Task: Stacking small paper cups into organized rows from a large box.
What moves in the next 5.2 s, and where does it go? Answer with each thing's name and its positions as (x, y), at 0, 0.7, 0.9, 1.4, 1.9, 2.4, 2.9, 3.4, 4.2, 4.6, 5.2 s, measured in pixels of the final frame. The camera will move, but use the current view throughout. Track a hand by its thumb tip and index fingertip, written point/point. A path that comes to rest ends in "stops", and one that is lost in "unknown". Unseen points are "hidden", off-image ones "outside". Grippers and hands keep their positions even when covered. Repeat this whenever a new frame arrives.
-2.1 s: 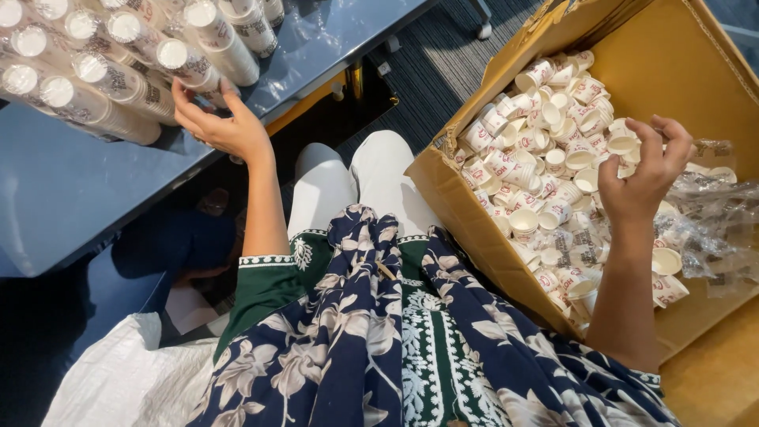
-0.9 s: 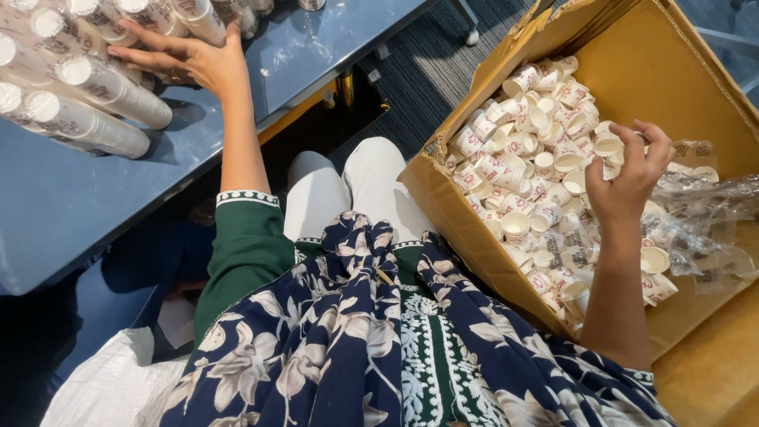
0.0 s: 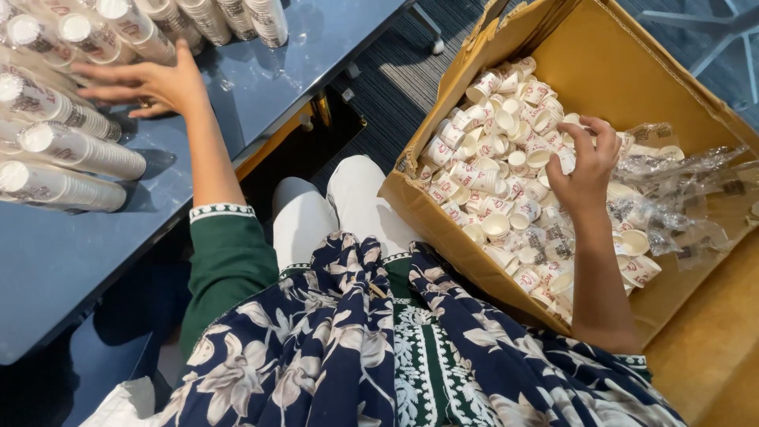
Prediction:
stack of nested paper cups: hidden hidden hidden hidden (532, 114) (552, 127) (571, 124) (531, 102) (551, 118) stops
small white paper cup: hidden hidden hidden hidden (555, 146) (595, 124) hidden hidden hidden hidden hidden
small white paper cup: hidden hidden hidden hidden hidden hidden hidden (559, 151) (590, 119) hidden hidden
left hand: (177, 44)/(76, 70) (568, 119)/(573, 106) (523, 132)/(523, 131) (503, 141)/(500, 125) (527, 108)/(521, 117) (550, 112)/(552, 122) (576, 114)/(569, 130) (558, 102)/(546, 99) (571, 105)/(549, 97) (547, 87)/(535, 106) (554, 100)/(547, 110)
right hand: (554, 156)/(560, 132) (530, 194)/(527, 175) (529, 198)/(527, 183) (524, 172)/(523, 147) (542, 160)/(558, 143) (586, 131)/(596, 112) (558, 137)/(573, 115) (554, 164)/(564, 145) (575, 133)/(584, 135) (571, 150)/(567, 136) (574, 166)/(576, 161)

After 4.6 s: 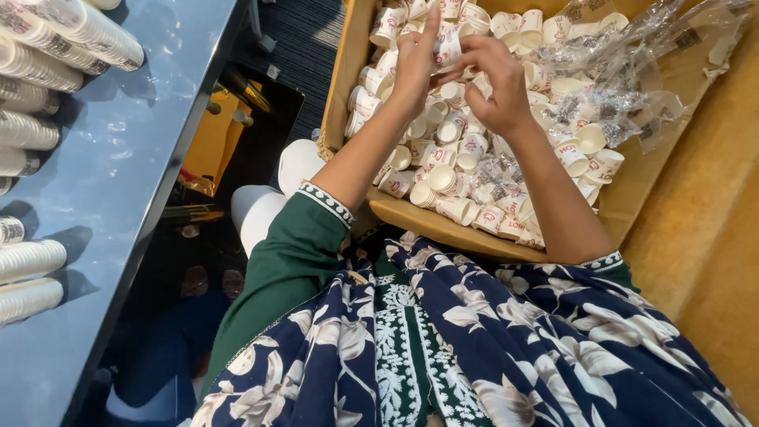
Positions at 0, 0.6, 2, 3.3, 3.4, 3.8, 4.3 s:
stack of nested paper cups: (445, 50) (445, 48) (448, 50) (442, 41) (440, 39) (431, 36) (440, 40)
small white paper cup: hidden (485, 98) (464, 44) hidden hidden hidden hidden
left hand: (430, 13)/(430, 37) (444, 25)/(443, 37) (442, 22)/(442, 34) (441, 21)/(430, 27) (450, 31)/(427, 23) (442, 27)/(423, 22) (449, 30)/(434, 26)
right hand: (471, 78)/(461, 64) (494, 86)/(495, 81) (472, 64)/(474, 59) (470, 64)/(478, 48) (470, 63)/(479, 37) (448, 111)/(450, 107) (486, 74)/(488, 71)

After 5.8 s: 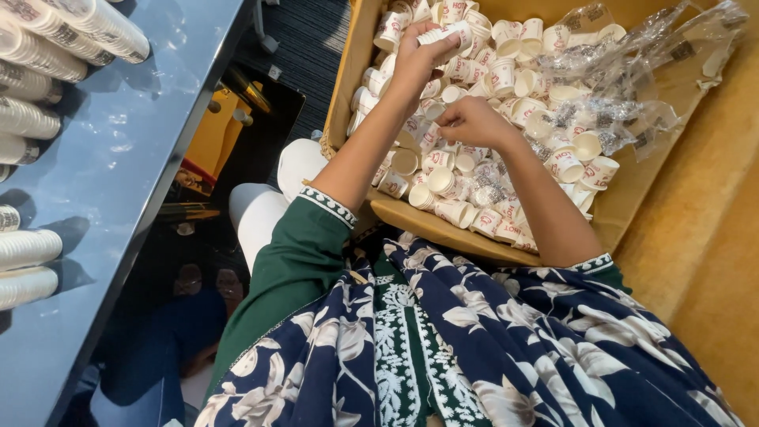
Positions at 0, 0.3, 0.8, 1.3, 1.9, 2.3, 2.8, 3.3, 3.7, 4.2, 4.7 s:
stack of nested paper cups: (448, 38) (453, 41) (463, 62) (455, 50) (456, 60) (430, 41) (445, 55) (435, 39) (443, 46) (452, 60) (467, 61)
small white paper cup: (434, 135) (446, 132) (481, 61) hidden hidden hidden hidden hidden hidden hidden hidden
small white paper cup: hidden hidden hidden hidden hidden (418, 125) (500, 45) hidden hidden hidden hidden
small white paper cup: hidden hidden hidden hidden hidden hidden hidden (451, 95) (462, 97) (499, 54) hidden
left hand: (455, 37)/(439, 28) (459, 41)/(443, 31) (468, 58)/(460, 48) (458, 32)/(453, 35) (472, 59)/(448, 49) (456, 31)/(429, 25) (459, 41)/(452, 42) (452, 31)/(441, 22) (454, 36)/(443, 30) (463, 40)/(461, 43) (475, 56)/(474, 49)
right hand: (444, 131)/(440, 130) (454, 121)/(460, 120) (474, 82)/(504, 42) (491, 57)/(482, 44) (491, 59)/(487, 61) (431, 115)/(436, 108) (505, 48)/(512, 50) (453, 93)/(461, 90) (471, 105)/(481, 103) (512, 49)/(516, 52) (498, 43)/(494, 46)

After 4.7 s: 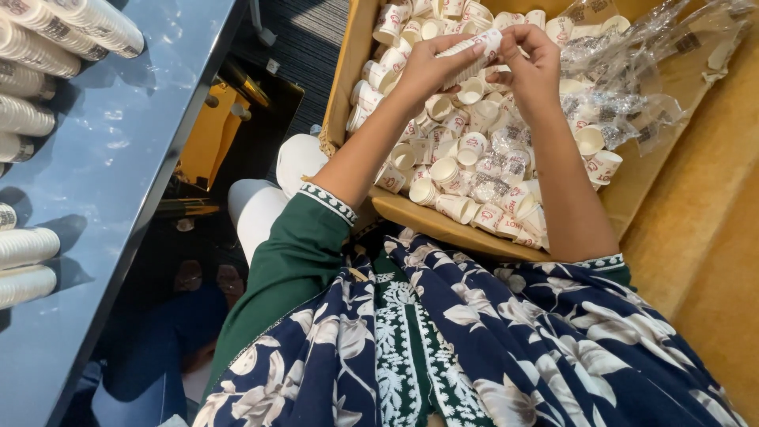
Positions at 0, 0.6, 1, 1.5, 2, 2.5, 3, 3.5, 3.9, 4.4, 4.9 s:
stack of nested paper cups: (470, 55) (466, 60) (469, 52) (459, 43) (458, 44) (457, 42) (462, 35) (463, 52) (467, 55) (460, 38) (468, 55)
small white paper cup: hidden hidden hidden hidden hidden hidden (494, 71) (500, 38) hidden hidden hidden
small white paper cup: hidden hidden hidden hidden hidden hidden hidden hidden hidden (454, 102) (493, 35)
left hand: (478, 49)/(477, 42) (470, 50)/(467, 45) (475, 48)/(473, 40) (463, 45)/(465, 30) (460, 44)/(464, 29) (462, 42)/(466, 29) (462, 37)/(465, 18) (470, 46)/(475, 26) (478, 52)/(474, 60) (459, 27)/(461, 47) (474, 48)/(476, 51)
right hand: (502, 36)/(498, 39) (497, 50)/(502, 53) (509, 54)/(509, 39) (447, 97)/(459, 71) (448, 88)/(446, 80) (438, 115)/(434, 96) (488, 81)/(505, 47) (518, 32)/(522, 6) (490, 48)/(492, 14) (453, 114)/(450, 90) (498, 34)/(507, 26)

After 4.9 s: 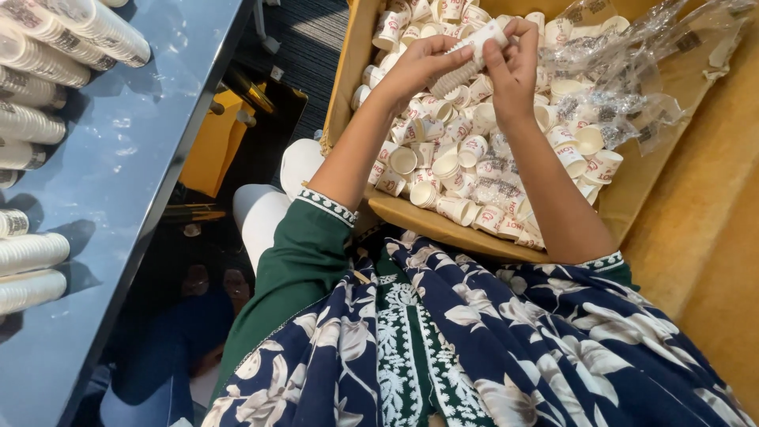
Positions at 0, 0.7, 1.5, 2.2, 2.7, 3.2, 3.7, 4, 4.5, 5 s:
stack of nested paper cups: (466, 59) (450, 36) (458, 62) (454, 46) (454, 58) (457, 67) (454, 59) (456, 61) (450, 43) (453, 44)
small white paper cup: hidden (455, 133) (498, 41) hidden hidden hidden hidden hidden hidden hidden
small white paper cup: hidden hidden hidden (485, 124) (475, 105) (484, 93) (494, 43) (494, 34) hidden hidden
left hand: (471, 52)/(474, 55) (465, 35)/(463, 47) (473, 57)/(459, 73) (469, 44)/(453, 66) (469, 53)/(457, 72) (475, 61)/(461, 80) (470, 51)/(461, 69) (471, 56)/(463, 70) (463, 40)/(456, 49) (463, 45)/(455, 59)
right hand: (495, 38)/(504, 30) (467, 142)/(452, 118) (512, 33)/(510, 20) (486, 118)/(473, 111) (474, 95)/(465, 86) (484, 85)/(486, 78) (489, 56)/(502, 57) (489, 53)/(503, 50) (467, 102)/(464, 77) (454, 124)/(452, 97)

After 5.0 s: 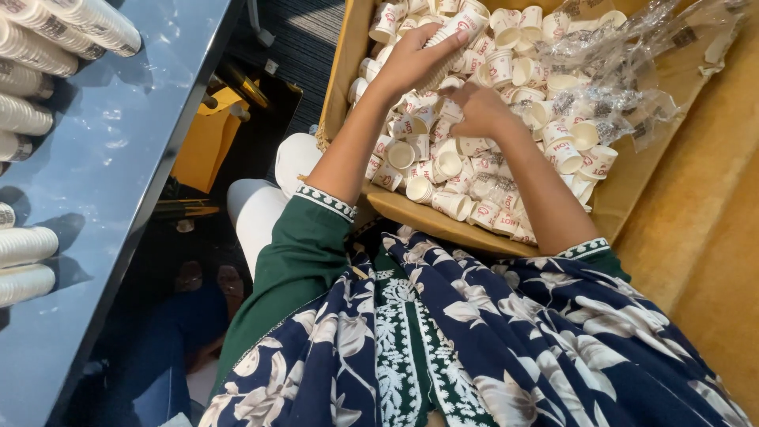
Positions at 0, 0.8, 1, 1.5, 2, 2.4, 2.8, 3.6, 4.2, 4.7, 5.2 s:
stack of nested paper cups: (453, 36) (456, 58) (455, 43) (455, 73) (453, 42) (452, 56) (455, 77) (453, 61) (453, 62) (458, 67) (450, 37)
small white paper cup: hidden hidden hidden hidden hidden (484, 78) (508, 51) hidden hidden hidden hidden
small white paper cup: hidden hidden hidden hidden hidden hidden hidden (471, 125) (509, 64) (486, 53) hidden
left hand: (464, 37)/(455, 52) (470, 52)/(462, 45) (467, 42)/(461, 51) (469, 67)/(455, 74) (467, 47)/(464, 44) (466, 49)/(459, 59) (467, 68)/(472, 56) (466, 61)/(454, 58) (469, 61)/(460, 58) (473, 70)/(466, 64) (460, 37)/(454, 26)
right hand: (453, 119)/(451, 91) (493, 32)/(490, 30) (468, 71)/(467, 55) (483, 67)/(490, 7) (481, 75)/(500, 32) (481, 87)/(483, 66) (521, 38)/(496, 32) (484, 137)/(477, 109) (504, 70)/(520, 38) (497, 49)/(487, 32) (459, 133)/(453, 125)

